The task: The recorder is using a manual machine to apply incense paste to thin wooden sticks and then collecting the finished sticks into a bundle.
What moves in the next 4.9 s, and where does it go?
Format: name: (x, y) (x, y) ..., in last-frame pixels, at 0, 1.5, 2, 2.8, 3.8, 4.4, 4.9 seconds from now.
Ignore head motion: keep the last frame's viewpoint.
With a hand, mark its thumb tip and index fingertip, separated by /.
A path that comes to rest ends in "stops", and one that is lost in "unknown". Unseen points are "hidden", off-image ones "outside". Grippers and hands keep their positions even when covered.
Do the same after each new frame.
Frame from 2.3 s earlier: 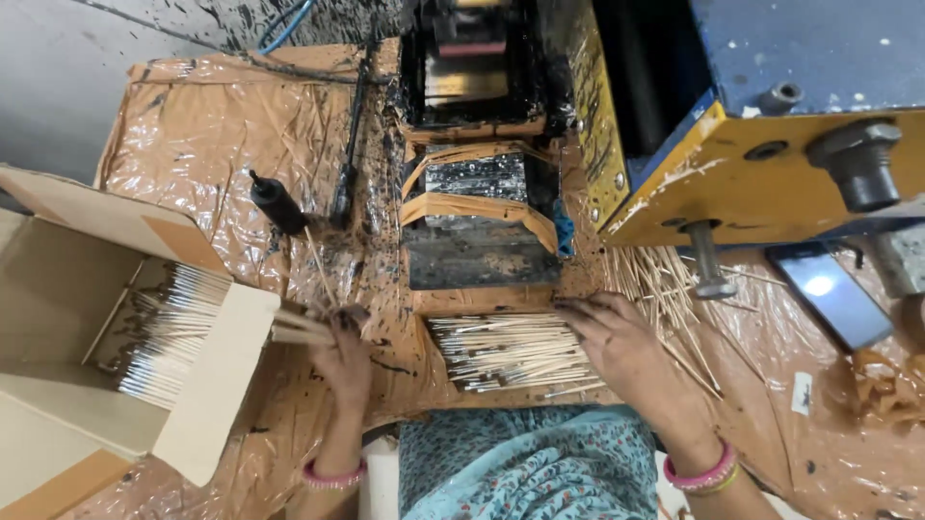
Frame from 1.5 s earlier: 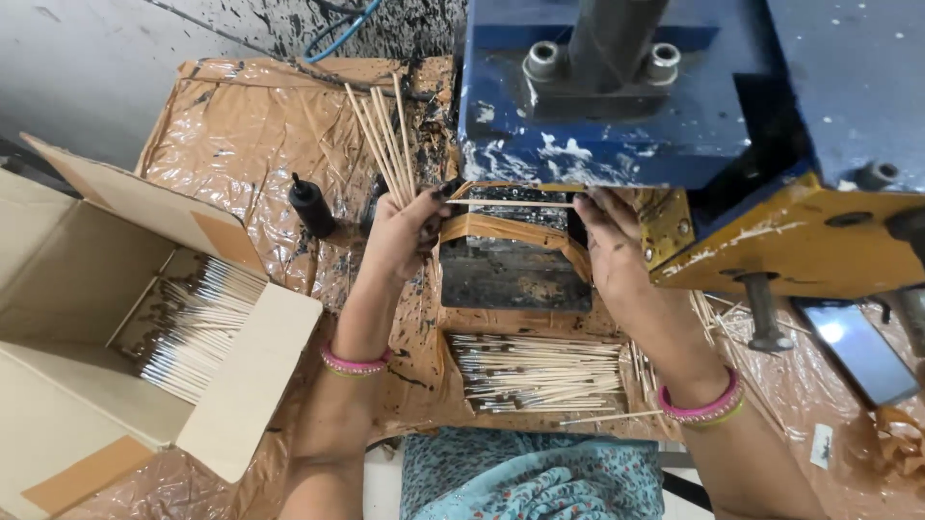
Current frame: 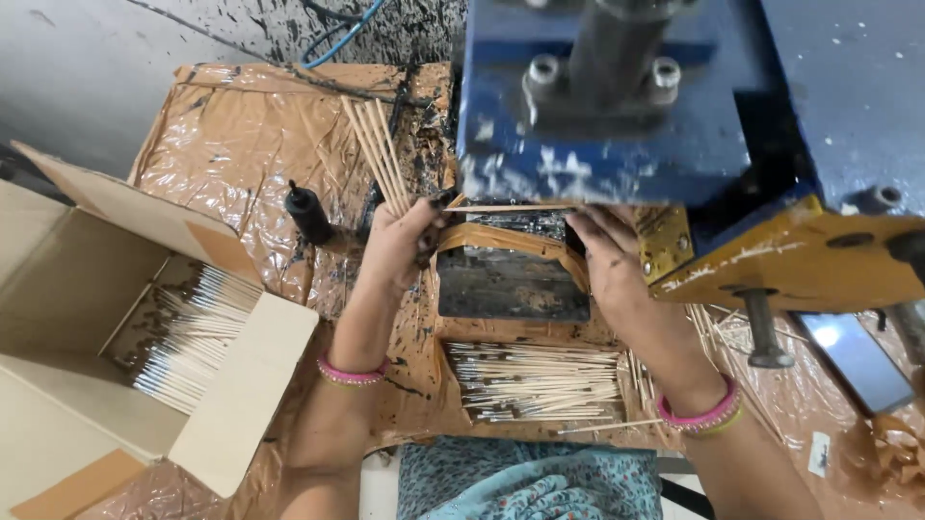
small bunch of wooden sticks: (377, 156) (373, 184) (378, 236) (429, 189) (308, 353) (373, 162) (391, 159)
thin wooden stick: hidden (499, 227) (520, 254) hidden hidden hidden hidden
left hand: (432, 197)/(432, 216) (417, 215)/(430, 225) (409, 262)/(417, 242) (442, 247)/(440, 270) (332, 364)/(348, 354) (413, 210)/(425, 232) (433, 214)/(433, 231)
right hand: (582, 232)/(575, 216) (585, 266)/(567, 230) (628, 294)/(604, 266) (601, 281)/(587, 263) (671, 355)/(689, 340) (571, 245)/(544, 227) (592, 246)/(580, 231)

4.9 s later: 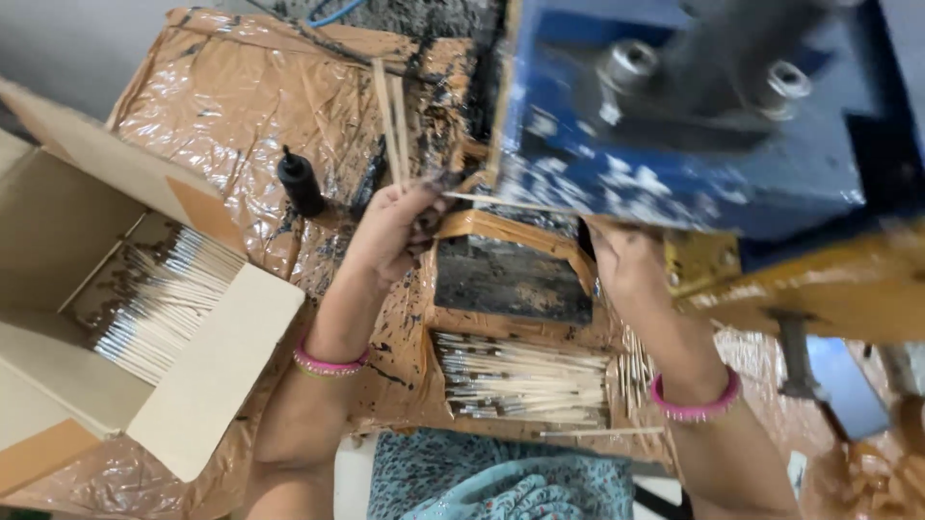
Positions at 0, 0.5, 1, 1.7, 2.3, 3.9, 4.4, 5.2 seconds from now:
small bunch of wooden sticks: (393, 127) (402, 288) (383, 136) (392, 185) hidden hidden hidden hidden
large fanned bundle of wooden sticks: hidden hidden hidden hidden hidden hidden (110, 332) (344, 386)
thin wooden stick: hidden hidden (479, 206) (608, 238) hidden hidden hidden hidden
left hand: (433, 191)/(433, 210) (398, 326)/(405, 328) (395, 197)/(408, 219) (391, 236)/(409, 221) (446, 283)/(447, 307) (137, 337)/(135, 328) (57, 355)/(52, 356) (375, 365)/(376, 351)
right hand: (598, 239)/(587, 222) (680, 339)/(700, 322) (571, 236)/(551, 213) (678, 298)/(687, 292) (603, 315)/(601, 301) unknown

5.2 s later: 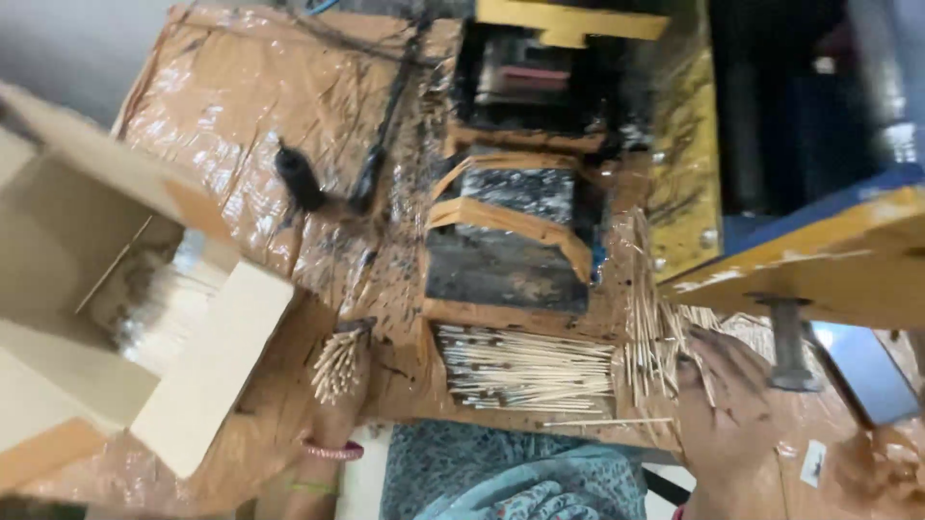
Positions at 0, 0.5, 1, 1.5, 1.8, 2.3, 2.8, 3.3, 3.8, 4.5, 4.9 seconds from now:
large fanned bundle of wooden sticks: (338, 364) (473, 382) (357, 276) (363, 114) (378, 116) (374, 103) (285, 305) (354, 128) (383, 103) (498, 321) (363, 116)
thin wooden stick: hidden hidden (548, 326) (507, 192) (516, 195) hidden hidden hidden hidden hidden hidden
thin wooden stick: hidden hidden hidden hidden hidden hidden hidden (497, 212) (464, 189) hidden hidden
thin wooden stick: hidden hidden hidden hidden hidden hidden hidden hidden hidden (586, 327) (496, 196)
left hand: (369, 343)/(369, 329) (505, 335)/(502, 323) (426, 309)/(433, 295) (416, 185)/(423, 164) (427, 180)/(438, 163) (423, 188)/(431, 167) (343, 325)/(351, 318) (402, 196)/(406, 182) (435, 177)/(445, 162) (472, 340)/(469, 325) (422, 187)/(430, 174)
right hand: (689, 366)/(694, 343) (590, 357)/(591, 308) (615, 343)/(613, 325) (581, 238)/(581, 191) (605, 234)/(589, 198) (623, 241)/(614, 208) (702, 346)/(719, 329) (574, 218)/(565, 209) (611, 246)/(608, 260) (622, 345)/(627, 296) (588, 214)/(560, 188)

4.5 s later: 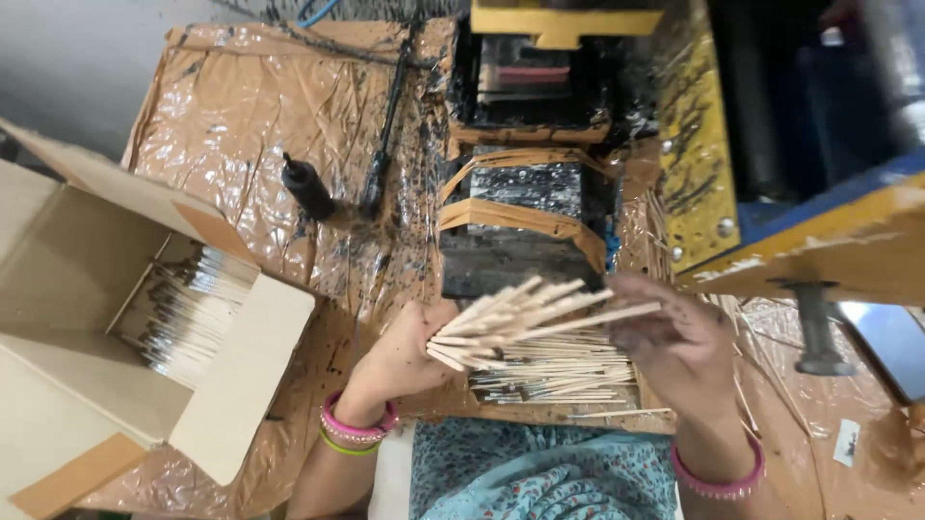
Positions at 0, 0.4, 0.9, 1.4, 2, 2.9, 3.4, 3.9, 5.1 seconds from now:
large fanned bundle of wooden sticks: (499, 321) (349, 131) (364, 131) (320, 255) (374, 239) (364, 118) (363, 124) (345, 154) (322, 322)
thin wooden stick: (585, 321) (486, 198) hidden hidden hidden hidden hidden hidden hidden
thin wooden stick: hidden hidden hidden hidden (494, 289) (503, 184) (503, 187) (485, 180) hidden
left hand: (475, 341)/(471, 326) (413, 195)/(420, 181) (415, 197)/(421, 185) (394, 273)/(379, 240) (405, 298)/(412, 263) (421, 180)/(431, 158) (421, 180)/(431, 163) (414, 196)/(418, 186) (371, 320)/(362, 307)
right hand: (621, 336)/(622, 287) (579, 208)/(549, 185) (599, 223)/(592, 216) (594, 338)/(578, 315) (578, 281)/(575, 254) (592, 216)/(574, 178) (601, 222)/(575, 181) (616, 213)/(589, 196) (721, 323)/(726, 311)

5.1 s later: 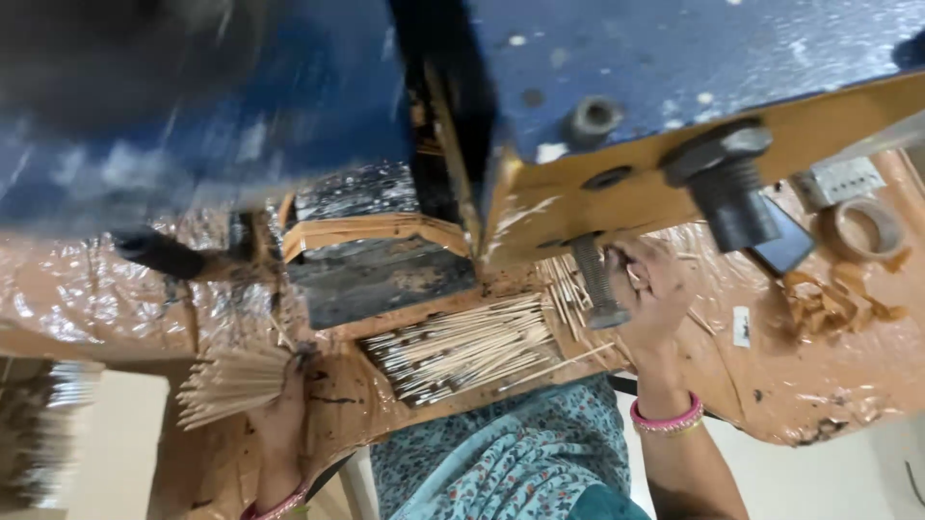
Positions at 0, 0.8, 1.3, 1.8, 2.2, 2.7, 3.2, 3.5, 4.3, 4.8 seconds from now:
large fanned bundle of wooden sticks: (238, 383) (121, 188) (217, 115) (193, 152) (131, 427) (126, 188) (166, 170) (152, 224) (109, 190) (185, 159)
thin wooden stick: hidden (323, 200) (379, 179) (356, 190) hidden hidden hidden hidden hidden hidden
thin wooden stick: hidden hidden hidden hidden (248, 294) (328, 212) (302, 215) (358, 215) hidden hidden
left hand: (293, 362)/(279, 351) (234, 219)/(230, 197) (304, 199)/(303, 188) (272, 209)/(267, 194) (258, 370)/(254, 361) (250, 238)/(250, 219) (267, 217)/(277, 204) (256, 249)/(260, 235) (229, 236)/(240, 225) (269, 203)/(276, 196)
right hand: (606, 260)/(605, 248) (435, 187)/(397, 177) (471, 195)/(444, 170) (457, 175)/(436, 168) (576, 220)/(583, 202) (433, 209)/(403, 190) (476, 206)/(470, 193) (479, 217)/(466, 212) (426, 213)/(390, 203) (468, 196)/(455, 183)

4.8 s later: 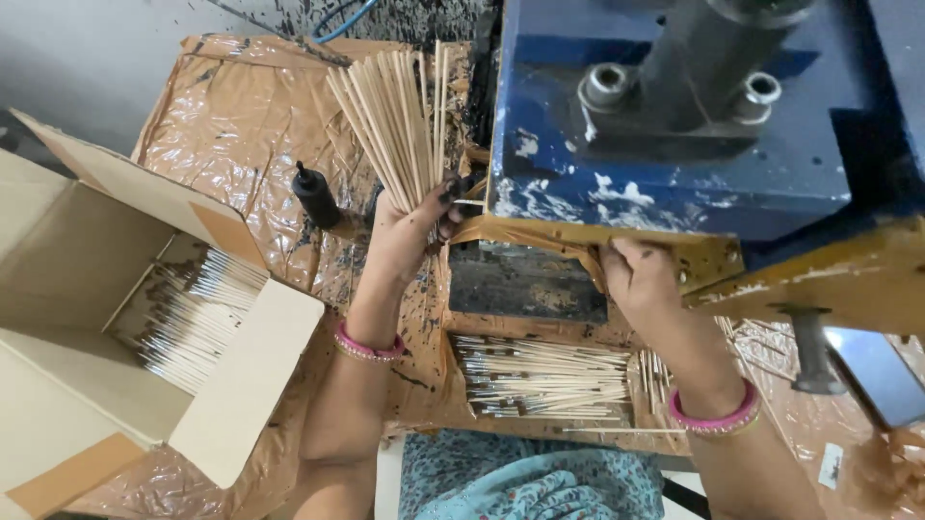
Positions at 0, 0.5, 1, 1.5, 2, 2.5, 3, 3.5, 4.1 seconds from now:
large fanned bundle of wooden sticks: (397, 130) (314, 274) (378, 173) (387, 142) (319, 247) (374, 211) (382, 139) (331, 227) (367, 185)
thin wooden stick: hidden (387, 240) (516, 262) (461, 214) hidden hidden hidden hidden hidden
thin wooden stick: hidden hidden hidden hidden hidden (513, 285) (462, 208) (607, 225) hidden
left hand: (444, 190)/(450, 186) (384, 305)/(386, 292) (431, 239)/(440, 226) (439, 201)/(451, 187) (386, 280)/(393, 275) (425, 273)/(434, 255) (438, 194)/(450, 185) (393, 265)/(396, 251) (420, 248)/(430, 235)
right hand: (608, 247)/(601, 230) (756, 324)/(762, 322) (602, 283)/(592, 263) (606, 263)/(602, 252) (720, 314)/(730, 312) (610, 303)/(604, 286) (610, 262)/(601, 253) (706, 311)/(703, 305) (600, 284)/(588, 269)

